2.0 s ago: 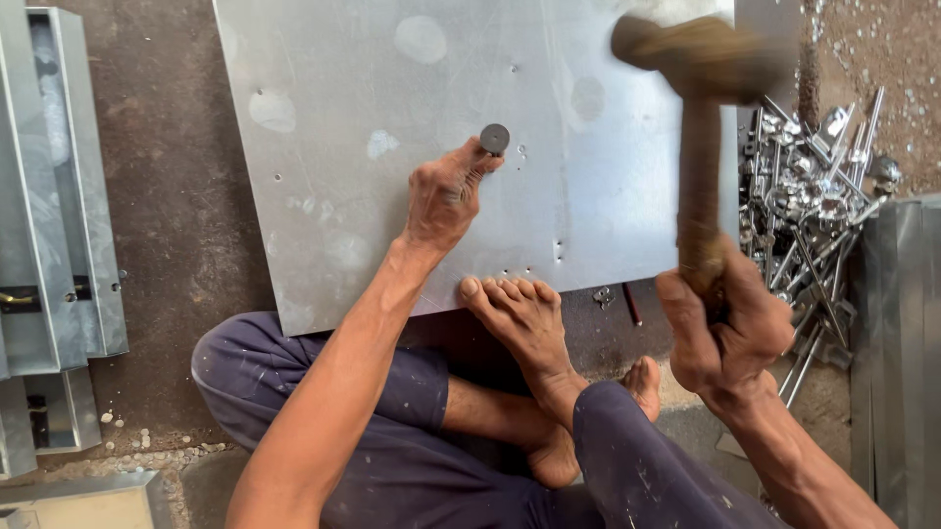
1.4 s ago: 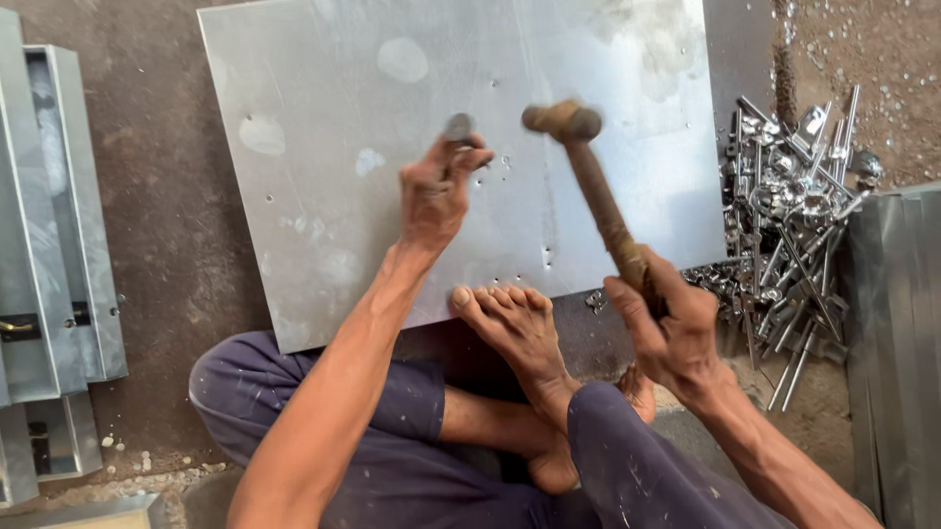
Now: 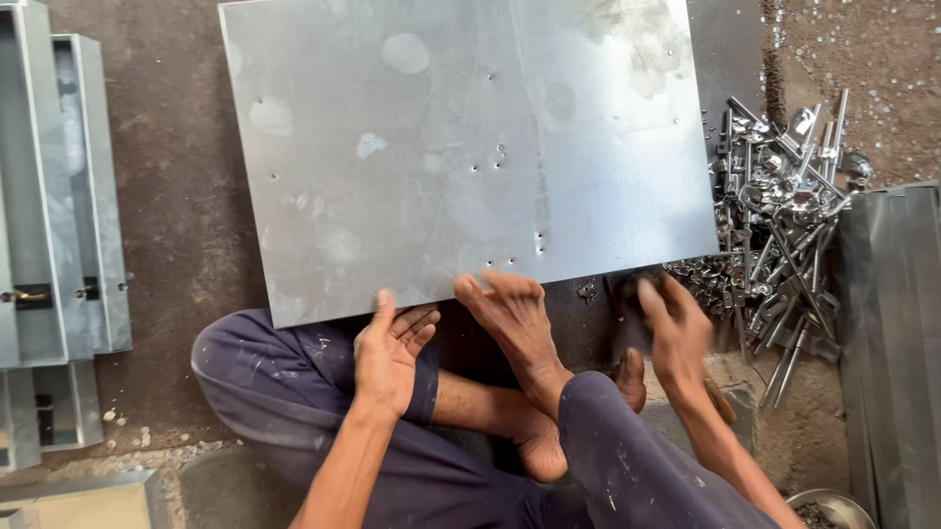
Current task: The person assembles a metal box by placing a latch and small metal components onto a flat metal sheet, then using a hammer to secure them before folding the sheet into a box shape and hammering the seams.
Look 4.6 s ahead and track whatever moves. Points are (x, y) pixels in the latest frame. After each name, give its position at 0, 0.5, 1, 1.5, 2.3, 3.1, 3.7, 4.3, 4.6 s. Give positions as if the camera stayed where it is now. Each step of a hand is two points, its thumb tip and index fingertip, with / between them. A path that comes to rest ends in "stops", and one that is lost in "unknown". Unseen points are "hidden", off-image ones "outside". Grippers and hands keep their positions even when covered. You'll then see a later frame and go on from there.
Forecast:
galvanized sheet metal panel with folded rim: (470, 144) (459, 101) (459, 101) (459, 101) (459, 101) (459, 101) (459, 101) (462, 98) outside
small shiny latch bracket: hidden hidden hidden (358, 309) (479, 279) (499, 216) (494, 202) (495, 200) hidden
sliding latch rod with red hasp: hidden (442, 314) (394, 315) stops
left hand: (384, 297)/(416, 302) (432, 310)/(401, 254) (407, 338)/(407, 307) (362, 326)/(347, 309) (482, 309)/(479, 283) (486, 225)/(489, 211) (480, 203)/(479, 194) (331, 259)/(336, 262) (340, 212)/(330, 155)
right hand: (649, 296)/(669, 283) (695, 259)/(690, 243) (695, 219)/(691, 219) (682, 220)/(681, 218) (496, 303)/(493, 295) (518, 218)/(526, 206) (510, 195)/(509, 185) (488, 255)/(487, 203) (571, 131)/(579, 118)

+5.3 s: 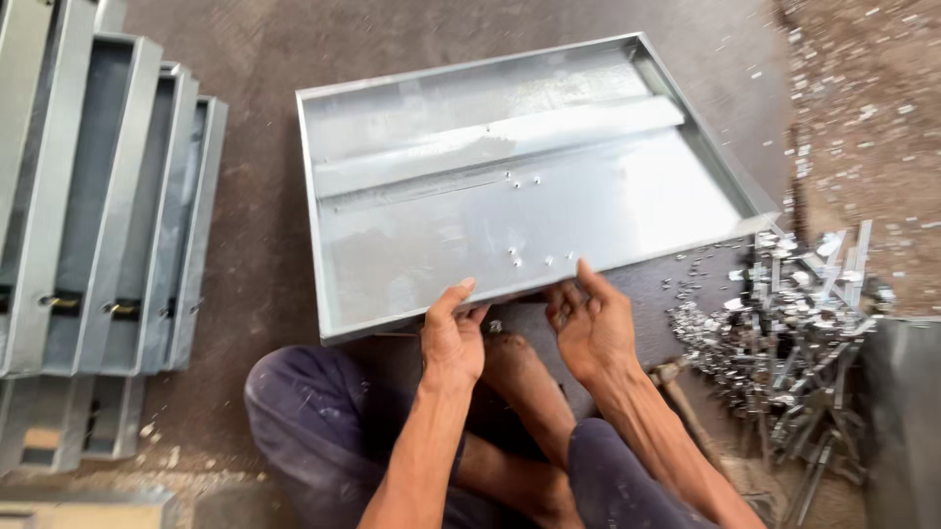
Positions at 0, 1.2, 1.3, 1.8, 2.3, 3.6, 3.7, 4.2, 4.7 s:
galvanized sheet metal panel with folded rim: (512, 173) (470, 135) (460, 146) (460, 174) (459, 174) (459, 179) (464, 186) (480, 186) (492, 157)
wooden-handled hammer: (691, 419) (691, 419) (691, 419) (682, 405) (674, 392) (587, 312) (809, 351) (637, 193) (663, 194)
left hand: (463, 286)/(460, 277) (477, 209)/(478, 213) (474, 233)/(475, 234) (495, 292)/(495, 287) (492, 298)/(483, 282) (491, 299)/(485, 279) (494, 303)/(482, 287) (479, 282)/(477, 285) (521, 274)/(513, 279)
right hand: (585, 265)/(572, 269) (494, 240)/(516, 230) (526, 253)/(537, 235) (596, 265)/(596, 275) (648, 379)/(667, 362) (610, 368)/(607, 365) (607, 386)/(602, 369) (600, 268)/(623, 266) (626, 249)/(640, 256)

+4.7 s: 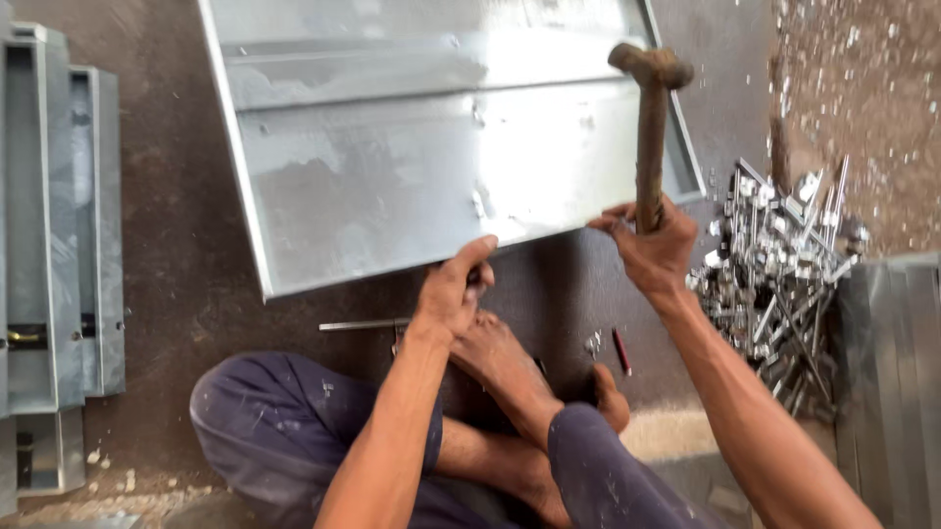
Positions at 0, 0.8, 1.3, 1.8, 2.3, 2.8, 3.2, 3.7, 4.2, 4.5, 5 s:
galvanized sheet metal panel with folded rim: (448, 106) (466, 109) (475, 115) (467, 108) (501, 106) stops
wooden-handled hammer: (650, 140) (568, 272) (552, 277) (829, 412) (612, 310) (633, 324) stops
small shiny latch bracket: (594, 342) (594, 342) (594, 342) (594, 342) (594, 342) (613, 346) (603, 335) (597, 309) (591, 279) (582, 285) (572, 294)
left hand: (493, 242)/(485, 247) (470, 259)/(451, 233) (473, 258)/(449, 229) (465, 256)/(442, 230) (599, 303)/(583, 304) (610, 354)/(612, 337) (596, 329)/(605, 328) (599, 331)/(606, 324) (584, 280)/(589, 281) (587, 308)/(588, 288) (561, 306)/(564, 293)
right hand: (607, 202)/(623, 209) (590, 331)/(590, 343) (584, 327)/(583, 330) (624, 342)/(624, 338) (642, 347)/(659, 336) (661, 245)/(668, 236) (682, 206)/(680, 203) (665, 266)/(658, 253) (611, 299)/(609, 289) (596, 299)/(592, 286) (584, 304)/(580, 288)

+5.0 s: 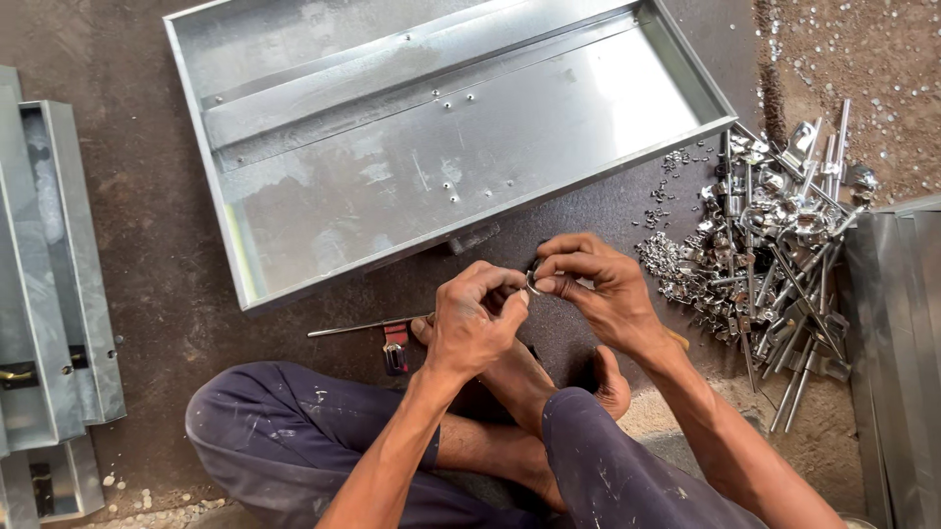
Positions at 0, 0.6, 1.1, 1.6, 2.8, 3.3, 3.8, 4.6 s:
galvanized sheet metal panel with folded rim: (438, 100) (438, 100) (438, 100) (438, 100) outside (337, 4) (369, 12) (426, 84)
small shiny latch bracket: hidden hidden hidden hidden outside outside (456, 5) hidden
small shiny latch bracket: (532, 281) (501, 298) (498, 299) (494, 300) outside outside hidden hidden
left hand: (520, 294)/(522, 281) (489, 307)/(495, 304) (486, 307)/(492, 303) (483, 307)/(488, 304) outside unknown
right hand: (542, 289)/(537, 274) (513, 304)/(512, 292) (510, 300)/(505, 291) (505, 300)/(506, 287) outside outside (443, 72)/(422, 52) (497, 178)/(494, 180)

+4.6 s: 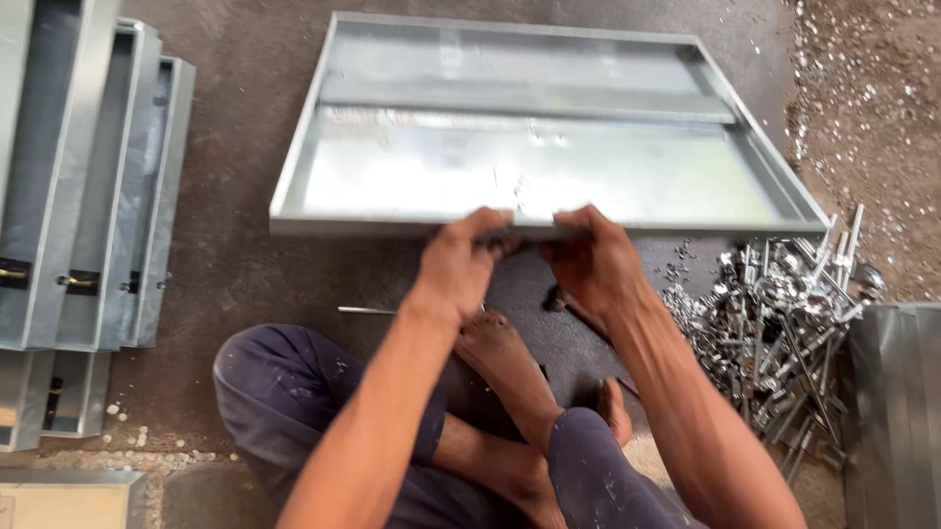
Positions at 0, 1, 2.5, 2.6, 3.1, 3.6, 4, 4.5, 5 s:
galvanized sheet metal panel with folded rim: (526, 125) (516, 167) (515, 171) (520, 168) (553, 149) (547, 99) (542, 142) (535, 147) (506, 139)
wooden-handled hammer: (588, 323) (624, 351) (567, 316) (600, 327) (652, 336) (652, 336) (652, 336) (652, 336) (617, 325)
rectangular steel anvil block: hidden hidden hidden hidden hidden (520, 275) (506, 265) (484, 249) (484, 249)
left hand: (499, 223)/(506, 217) (504, 305)/(498, 284) (494, 306)/(492, 284) (493, 303)/(492, 284) (516, 241)/(526, 234) (494, 180)/(501, 177) (495, 245)/(513, 249) (378, 208)/(340, 210) (389, 240)/(355, 249)
right hand: (568, 216)/(562, 218) (658, 397)/(671, 390) (610, 368)/(610, 370) (617, 378)/(616, 380) (594, 318)/(607, 290) (499, 283)/(499, 260) (558, 255)/(558, 240) (581, 274)/(582, 248) (635, 366)/(633, 361)

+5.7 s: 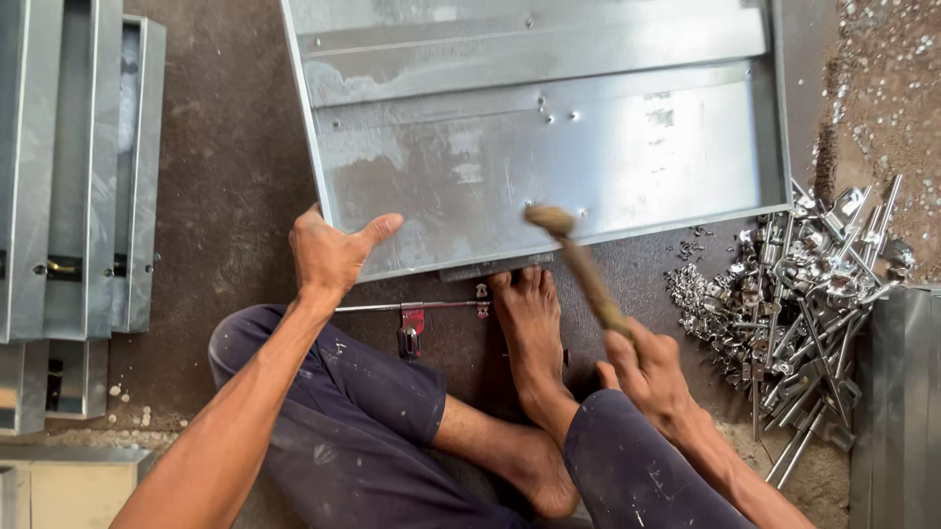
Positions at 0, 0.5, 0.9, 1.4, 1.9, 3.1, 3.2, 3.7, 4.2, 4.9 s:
galvanized sheet metal panel with folded rim: (537, 103) (543, 95) (555, 107) (573, 58) (577, 2) (562, 120) stops
wooden-handled hammer: (591, 287) (654, 270) (657, 316) (634, 249) hidden hidden hidden hidden hidden hidden
small shiny latch bracket: hidden hidden hidden hidden outside (437, 112) stops
small shiny latch bracket: hidden hidden hidden hidden outside (451, 154) (451, 154) (451, 154) (451, 154) hidden
sliding latch rod with red hasp: (412, 306) (412, 306) (412, 306) (412, 306) (412, 306) (368, 180) (409, 166) (530, 109) (525, 101) (500, 91)
left hand: (400, 222)/(361, 212) (405, 214)/(364, 201) (415, 216)/(368, 207) (385, 245)/(439, 189) (377, 66)/(403, 101) (386, 160)/(383, 151) (436, 139)/(442, 128) (595, 131)/(603, 125) (563, 109)/(573, 109) (536, 98)/(532, 91)
right hand: (610, 333)/(615, 348) (654, 346)/(661, 332) (649, 366)/(662, 373) (635, 301)/(652, 277) (673, 251)/(639, 198) (746, 200)/(745, 197) (746, 198)/(746, 196) (733, 193)/(737, 193) (697, 115)/(699, 112) (547, 76)/(542, 85)

